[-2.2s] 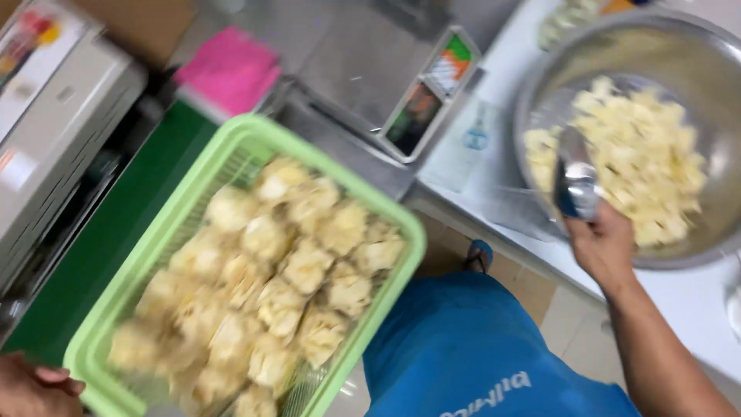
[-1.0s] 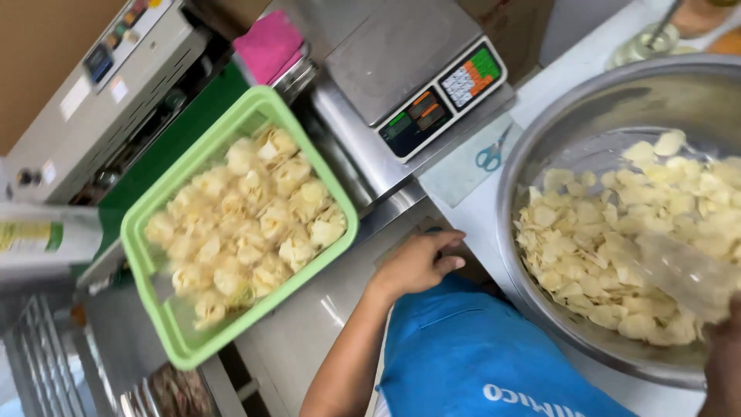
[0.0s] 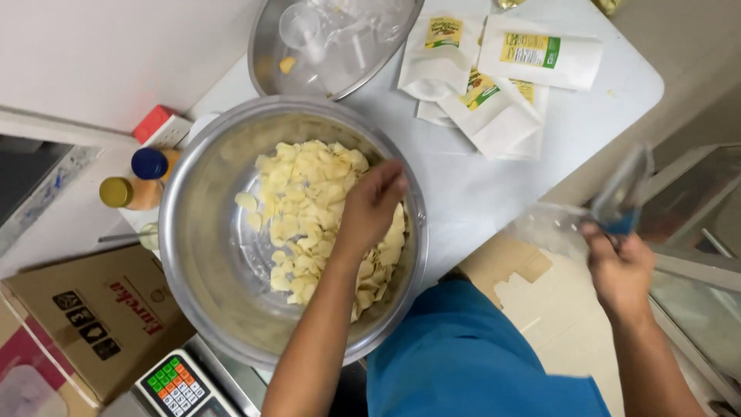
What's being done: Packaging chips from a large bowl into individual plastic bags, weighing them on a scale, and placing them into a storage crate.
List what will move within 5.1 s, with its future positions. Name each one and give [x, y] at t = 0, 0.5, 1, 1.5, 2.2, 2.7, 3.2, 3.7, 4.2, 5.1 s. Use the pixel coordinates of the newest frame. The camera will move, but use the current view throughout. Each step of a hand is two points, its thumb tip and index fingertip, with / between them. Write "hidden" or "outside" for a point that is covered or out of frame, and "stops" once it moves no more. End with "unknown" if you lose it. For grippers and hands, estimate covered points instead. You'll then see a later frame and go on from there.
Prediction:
metal scoop: [622, 195] [690, 282] [660, 147] [442, 139] [486, 142] [512, 144] [468, 216] [447, 297] [354, 265] [309, 267]
clear plastic funnel tube: [550, 228] [606, 288] [565, 185] [398, 202] [410, 192] [491, 237] [455, 300] [413, 371] [365, 356] [335, 360]
white taro chips pouch: [438, 52] [447, 54] [418, 138] [365, 402] outside outside outside outside outside outside
left hand: [402, 180]/[398, 162] [406, 77]/[411, 89] [342, 192]/[345, 192] [299, 366]/[305, 353] outside/[250, 415] outside outside outside/[269, 412] outside/[282, 387] [267, 408]/[276, 401]
right hand: [589, 229]/[601, 252] [644, 302]/[644, 327] [612, 185]/[610, 199] [433, 180]/[444, 199] [445, 175]/[448, 177] [519, 197]/[518, 203] [487, 265]/[459, 264] [434, 338]/[418, 311] [364, 313]/[390, 311] [349, 312]/[368, 335]

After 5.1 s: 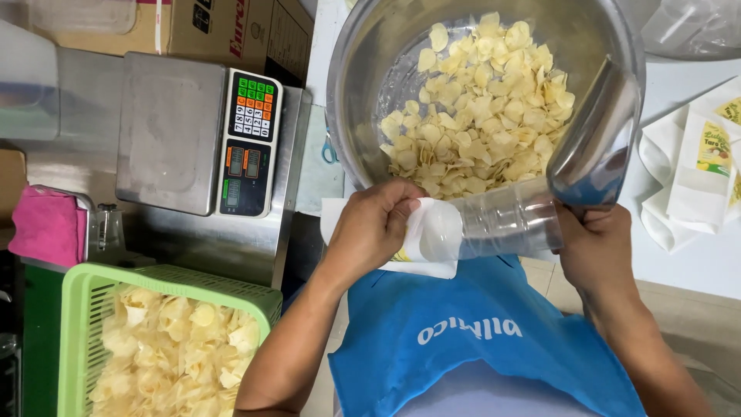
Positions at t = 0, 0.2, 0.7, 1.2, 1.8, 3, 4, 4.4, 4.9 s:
metal scoop: [594, 139] [581, 150] [535, 135] [526, 103] [571, 73] [478, 136] [584, 59] [559, 27] [564, 51]
clear plastic funnel tube: [492, 225] [486, 224] [469, 214] [431, 154] [312, 124] [381, 106] [444, 81] [462, 87] [444, 83]
white taro chips pouch: [399, 237] [399, 237] [399, 233] [400, 190] [340, 163] [380, 133] [419, 110] [431, 123] [424, 110]
left hand: [412, 202]/[422, 204] [412, 198]/[417, 201] [411, 194]/[420, 193] [370, 175]/[373, 172] [283, 170]/[270, 168] [336, 141]/[333, 138] [387, 120]/[388, 108] [412, 125]/[415, 115] [389, 123]/[389, 111]
right hand: [553, 205]/[577, 235] [541, 209]/[551, 240] [517, 197]/[523, 229] [543, 155]/[551, 155] [598, 92]/[602, 85] [518, 141]/[508, 134] [668, 45]/[647, 26] [671, 3]/[635, 2] [646, 48]/[629, 34]

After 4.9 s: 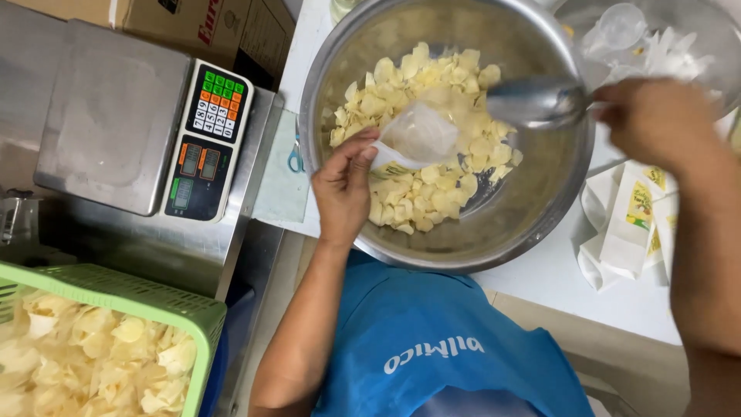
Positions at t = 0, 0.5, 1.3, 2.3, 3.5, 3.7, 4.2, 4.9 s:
metal scoop: [536, 104] [458, 154] [464, 176] [525, 116] [482, 168] [548, 108] [527, 88] [577, 17]
clear plastic funnel tube: [431, 123] [401, 106] [394, 107] [408, 119] [389, 114] [413, 116] [449, 115] [403, 103]
white taro chips pouch: [408, 145] [385, 136] [378, 138] [386, 143] [372, 138] [390, 137] [408, 144] [381, 131]
left hand: [372, 152]/[373, 140] [346, 145]/[346, 137] [341, 148]/[342, 141] [349, 155]/[349, 143] [335, 152]/[336, 143] [349, 153]/[351, 143] [378, 154]/[380, 142] [343, 146]/[344, 139]
right hand: [605, 116]/[592, 101] [495, 171]/[489, 168] [513, 191]/[498, 180] [591, 131]/[583, 114] [534, 178]/[518, 165] [610, 120]/[597, 96] [622, 77]/[597, 73] [628, 79]/[628, 63]

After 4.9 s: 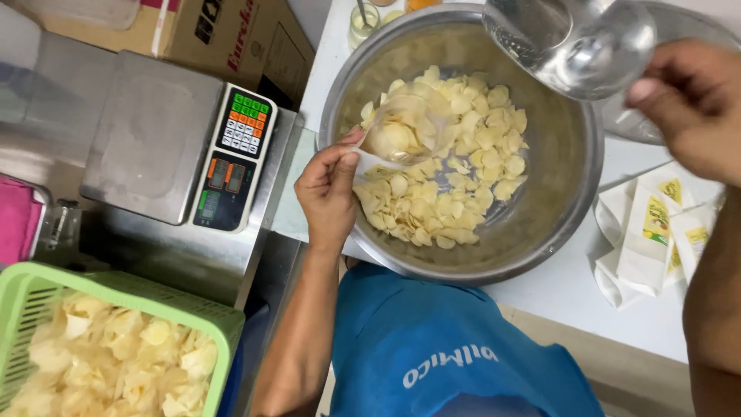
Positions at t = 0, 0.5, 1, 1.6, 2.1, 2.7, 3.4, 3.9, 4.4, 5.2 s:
metal scoop: [570, 41] [336, 122] [298, 117] [430, 81] [402, 76] [473, 64] [542, 194] [549, 199] [556, 205] [623, 251]
clear plastic funnel tube: [411, 119] [349, 165] [332, 180] [372, 138] [331, 112] [389, 114] [480, 185] [486, 184] [492, 191] [571, 262]
white taro chips pouch: [391, 145] [348, 187] [331, 182] [338, 178] [363, 175] [287, 141] [106, 124] stops
left hand: [356, 159]/[357, 152] [311, 196]/[311, 193] [286, 208]/[290, 198] [286, 204]/[290, 198] [315, 199]/[320, 198] [202, 161]/[203, 159] [32, 161]/[16, 157] outside [11, 165]/outside [54, 150]/[49, 146]
right hand: [621, 95]/[620, 81] [392, 168]/[411, 174] [382, 151]/[396, 172] [418, 122]/[435, 126] [386, 126]/[386, 135] [432, 128]/[434, 141] [514, 205]/[516, 218] [522, 208]/[525, 216] [533, 211]/[538, 223] [594, 273]/[597, 287]

